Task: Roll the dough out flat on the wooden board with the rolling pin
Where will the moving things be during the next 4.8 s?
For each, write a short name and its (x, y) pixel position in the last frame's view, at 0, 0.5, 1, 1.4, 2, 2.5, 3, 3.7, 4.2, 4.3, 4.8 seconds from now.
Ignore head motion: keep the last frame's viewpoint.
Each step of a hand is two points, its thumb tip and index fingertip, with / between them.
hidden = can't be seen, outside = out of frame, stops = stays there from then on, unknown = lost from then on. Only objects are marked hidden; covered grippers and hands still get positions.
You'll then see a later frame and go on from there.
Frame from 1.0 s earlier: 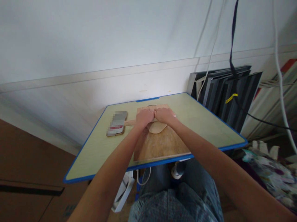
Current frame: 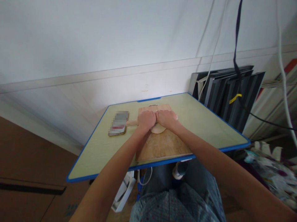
wooden rolling pin: (153, 120) (152, 120) (152, 120) (153, 120) (152, 120) (152, 121) (153, 122) (153, 127) (154, 134) (155, 135) (157, 127)
left hand: (153, 113)/(152, 117) (153, 112)/(151, 116) (153, 112)/(151, 116) (154, 111)/(151, 116) (153, 111)/(151, 117) (153, 111)/(151, 116) (154, 115)/(152, 120) (155, 124)/(150, 120) (157, 139)/(152, 129) (156, 140)/(153, 129) (143, 140)/(146, 132)
right hand: (158, 114)/(158, 117) (157, 114)/(157, 116) (157, 114)/(158, 116) (157, 114)/(158, 116) (157, 114)/(158, 116) (157, 113)/(158, 116) (157, 115)/(159, 120) (158, 125)/(159, 120) (162, 137)/(160, 131) (165, 138)/(160, 131) (169, 126)/(163, 123)

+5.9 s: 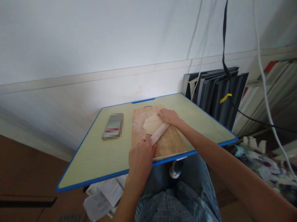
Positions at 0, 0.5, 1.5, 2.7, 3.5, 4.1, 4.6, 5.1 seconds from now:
wooden rolling pin: (159, 133) (147, 124) (150, 128) (150, 130) (150, 129) (151, 129) (151, 129) (148, 129)
left hand: (153, 144)/(148, 144) (144, 139)/(139, 142) (149, 140)/(143, 141) (149, 141)/(144, 142) (149, 139)/(143, 141) (150, 141)/(144, 143) (149, 141)/(144, 142) (148, 139)/(143, 141)
right hand: (157, 113)/(159, 114) (156, 108)/(154, 105) (153, 112)/(151, 113) (150, 113)/(148, 112) (150, 113)/(148, 111) (151, 113)/(148, 110) (150, 113)/(147, 110) (147, 114)/(146, 112)

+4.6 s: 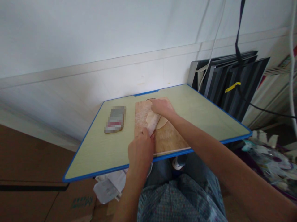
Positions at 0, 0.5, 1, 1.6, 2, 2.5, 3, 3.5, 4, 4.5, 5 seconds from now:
left hand: (152, 135)/(147, 136) (151, 133)/(146, 135) (154, 136)/(149, 136) stops

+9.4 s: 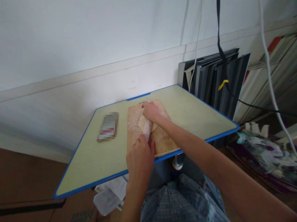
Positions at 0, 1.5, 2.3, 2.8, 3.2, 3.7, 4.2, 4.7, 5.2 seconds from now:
right hand: (146, 110)/(143, 108) (144, 108)/(141, 110) (145, 109)/(141, 110) (147, 108)/(142, 109) (147, 109)/(142, 110) (147, 110)/(142, 110) (146, 110)/(141, 111) (144, 109)/(142, 109) (149, 105)/(149, 99)

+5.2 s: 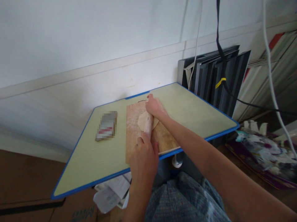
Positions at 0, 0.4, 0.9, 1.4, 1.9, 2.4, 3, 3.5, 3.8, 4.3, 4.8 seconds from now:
left hand: (153, 142)/(146, 139) (154, 142)/(146, 137) (147, 135)/(144, 134) (147, 134)/(144, 132) (146, 133)/(142, 133) (147, 133)/(142, 134) stops
right hand: (148, 104)/(148, 97) (146, 103)/(144, 102) (152, 101)/(150, 100) (151, 102)/(149, 102) (150, 103)/(149, 103) (151, 103)/(149, 103) (153, 103)/(150, 103) (151, 105)/(149, 104) (154, 103)/(152, 100) (153, 103)/(151, 102) (152, 104)/(150, 104)

